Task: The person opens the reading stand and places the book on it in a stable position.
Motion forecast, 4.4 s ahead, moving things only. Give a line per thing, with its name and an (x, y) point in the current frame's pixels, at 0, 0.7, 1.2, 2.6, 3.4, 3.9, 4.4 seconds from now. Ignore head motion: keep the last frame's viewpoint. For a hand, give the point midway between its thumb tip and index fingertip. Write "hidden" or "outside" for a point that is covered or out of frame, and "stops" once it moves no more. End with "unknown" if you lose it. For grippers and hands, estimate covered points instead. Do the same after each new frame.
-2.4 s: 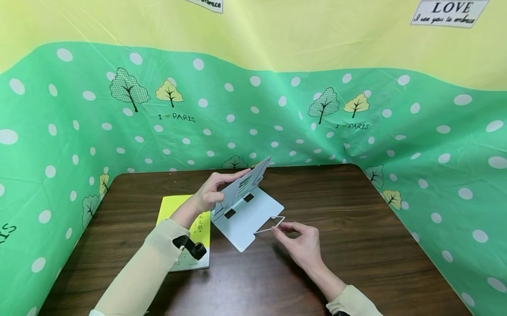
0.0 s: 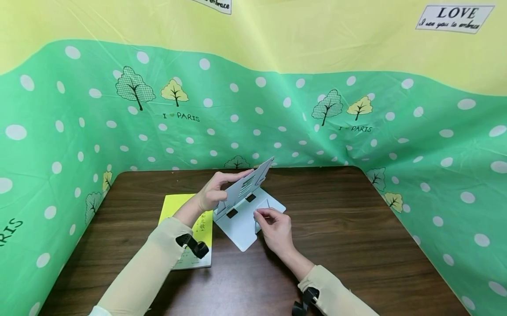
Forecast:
light blue folding reading stand: (246, 199) (247, 200) (251, 202) (253, 205) stops
left hand: (246, 184) (253, 190) (261, 200) (269, 212) (270, 214) (271, 215) (271, 199)

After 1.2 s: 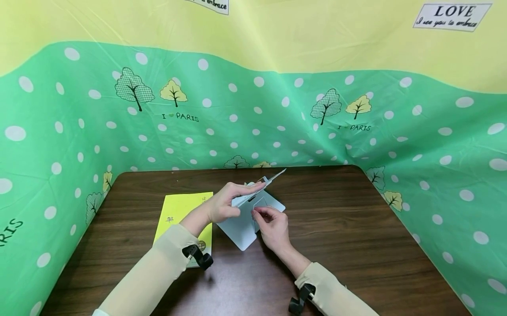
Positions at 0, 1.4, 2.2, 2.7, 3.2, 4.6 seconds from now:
left hand: (259, 199) (268, 211) (269, 213) (270, 214) (269, 199) (290, 179)
right hand: (260, 213) (262, 214) (263, 215) (264, 215) (266, 219) (252, 232)

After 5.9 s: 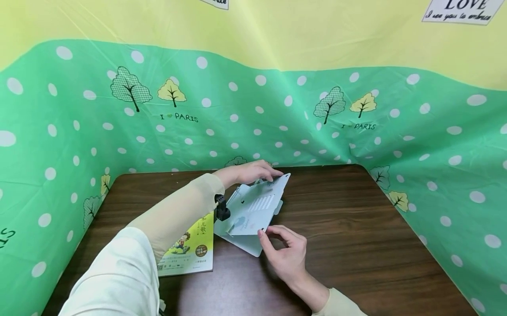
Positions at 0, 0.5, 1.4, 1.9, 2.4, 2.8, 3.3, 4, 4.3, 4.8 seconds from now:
light blue folding reading stand: (253, 209) (253, 213) (256, 216) (258, 217) (260, 218) (262, 218) (264, 218) stops
left hand: (286, 177) (285, 175) (279, 177) (271, 177) (264, 178) (260, 180) (255, 182) (250, 187) stops
right hand: (269, 234) (279, 235) (292, 235) (301, 230) (310, 223) (314, 216) (316, 208) (316, 198) (315, 196) (314, 192)

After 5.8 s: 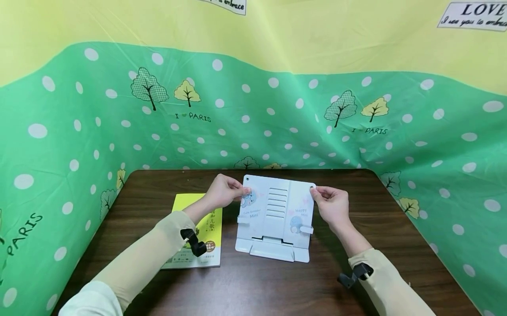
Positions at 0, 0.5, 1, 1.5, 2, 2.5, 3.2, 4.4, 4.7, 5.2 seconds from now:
left hand: (256, 193) (255, 194) (255, 195) (255, 194) (253, 193) (239, 193) (207, 197) (179, 210) (177, 211) (175, 215)
right hand: (320, 190) (319, 188) (318, 187) (318, 186) (316, 185) (320, 188) (297, 200) (231, 237) (229, 236) (226, 235)

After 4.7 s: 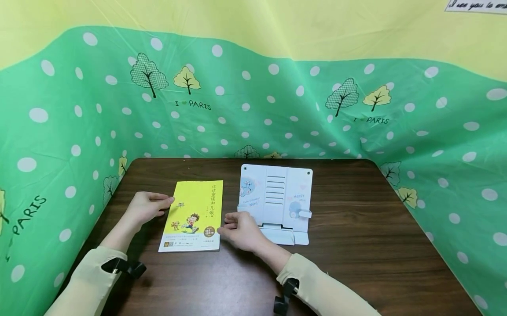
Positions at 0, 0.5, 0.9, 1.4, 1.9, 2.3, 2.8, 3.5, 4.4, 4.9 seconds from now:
yellow children's book: (194, 213) (192, 215) (189, 220) (186, 226) (185, 224) (188, 214) (196, 200) (215, 185) (249, 174) (262, 169)
left hand: (177, 200) (175, 204) (174, 209) (173, 212) (172, 210) (172, 200) (177, 188) (193, 176) (226, 166) (239, 161)
right hand: (228, 224) (226, 223) (222, 223) (218, 227) (216, 225) (220, 214) (230, 202) (252, 187) (285, 175) (297, 170)

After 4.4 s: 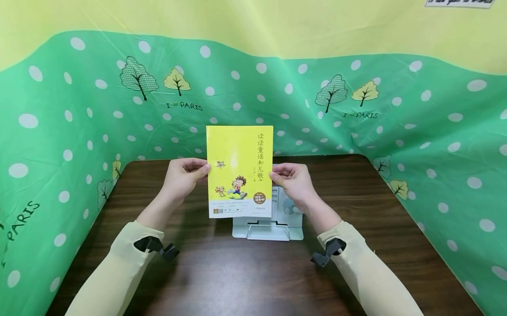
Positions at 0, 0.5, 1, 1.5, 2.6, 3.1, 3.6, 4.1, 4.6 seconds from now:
yellow children's book: (240, 172) (253, 166) (260, 165) (266, 164) (268, 175) (267, 182) (266, 188) stops
left hand: (218, 166) (231, 160) (239, 158) (246, 158) (248, 170) (247, 177) (245, 183) stops
right hand: (277, 172) (289, 167) (295, 165) (301, 166) (304, 175) (303, 183) (300, 187) stops

